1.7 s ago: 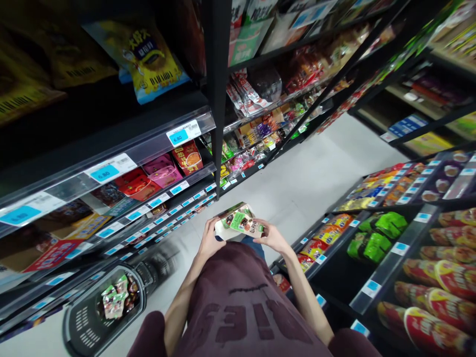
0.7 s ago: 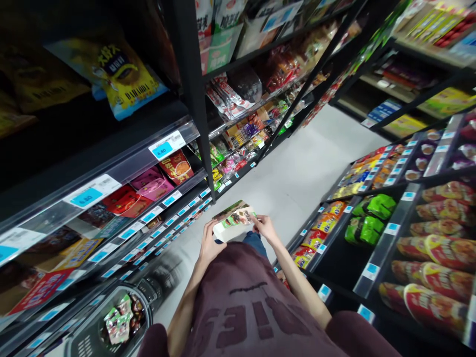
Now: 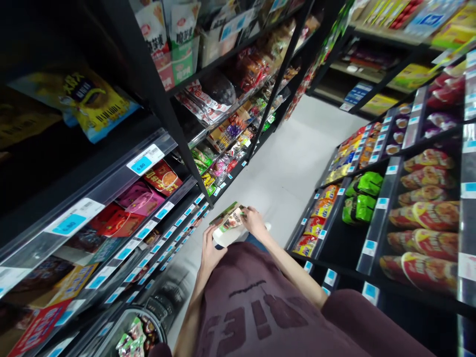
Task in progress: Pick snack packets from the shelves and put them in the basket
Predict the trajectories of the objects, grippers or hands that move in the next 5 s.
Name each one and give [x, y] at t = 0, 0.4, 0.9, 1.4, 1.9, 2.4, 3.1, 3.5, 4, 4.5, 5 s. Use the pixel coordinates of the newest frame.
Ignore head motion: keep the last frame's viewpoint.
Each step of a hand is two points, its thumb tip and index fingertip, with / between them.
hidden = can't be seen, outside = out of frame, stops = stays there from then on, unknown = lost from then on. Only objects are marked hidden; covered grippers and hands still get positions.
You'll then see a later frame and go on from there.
right hand: [242, 215]/[241, 213] [241, 222]/[240, 213] [239, 223]/[241, 214] [240, 224]/[242, 212] [238, 223]/[236, 221] [225, 228]/[221, 231] [235, 216]/[240, 201] [233, 219]/[231, 219] [231, 219]/[229, 218] [218, 232]/[218, 225] [229, 220]/[227, 213]

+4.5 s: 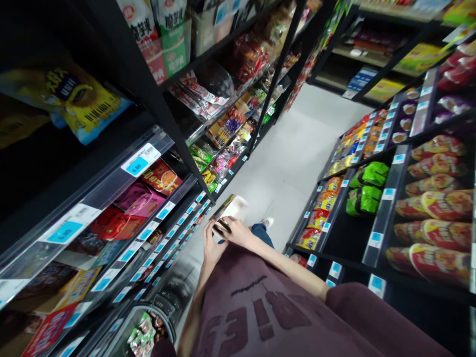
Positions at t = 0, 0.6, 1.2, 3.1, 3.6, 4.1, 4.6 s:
green and white cardboard snack box: [229, 217] [227, 220] [229, 217] [227, 249] [228, 238] [226, 233] [223, 235]
right hand: [221, 231]/[221, 223] [231, 218]/[229, 211] [241, 204]/[241, 200] [217, 216]/[220, 216] [229, 208]/[233, 209] [225, 210]/[227, 212] [219, 213]/[217, 209]

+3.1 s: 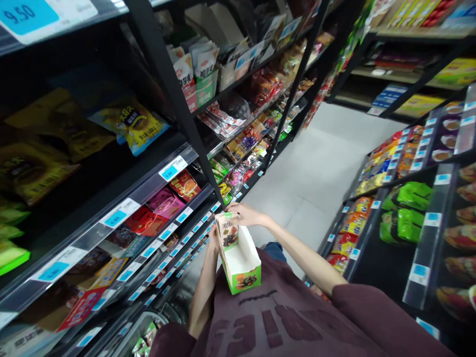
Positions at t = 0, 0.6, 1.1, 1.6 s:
green and white cardboard snack box: [238, 254] [240, 243] [238, 240] [235, 241]
left hand: [218, 220]/[227, 221] [222, 228]/[222, 217] [225, 244]/[228, 236] [223, 247]/[228, 239]
right hand: [230, 221]/[233, 221] [241, 215]/[246, 216] [238, 217]/[240, 219] [232, 220]/[231, 216]

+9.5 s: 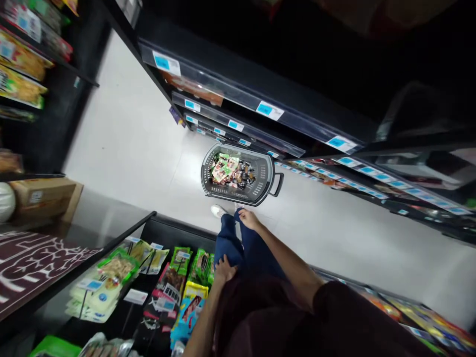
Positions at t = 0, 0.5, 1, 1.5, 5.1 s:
green and cream snack packet: [220, 172] [220, 172] [223, 170] [236, 183] hidden
left hand: [237, 266]/[227, 256] [239, 245]/[228, 233] stops
right hand: [241, 216]/[238, 214] [229, 182]/[228, 179] [223, 180]/[223, 178] [243, 188]/[242, 186] unknown

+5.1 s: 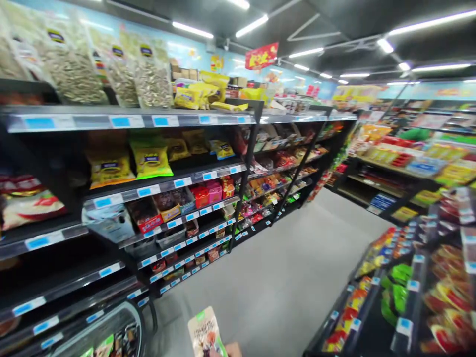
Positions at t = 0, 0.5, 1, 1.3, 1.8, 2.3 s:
green and cream snack packet: hidden [210, 348] outside outside outside [206, 356]

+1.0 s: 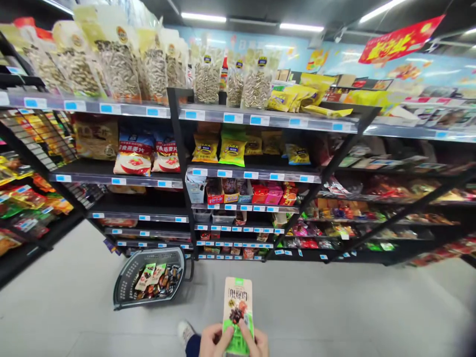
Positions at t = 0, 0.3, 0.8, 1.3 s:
left hand: [232, 330]/[235, 341] [231, 326]/[236, 334] [226, 320]/[227, 333] [224, 318]/[225, 321]
right hand: [238, 324]/[240, 346] [237, 321]/[238, 341] [235, 321]/[232, 325] [233, 323]/[231, 321]

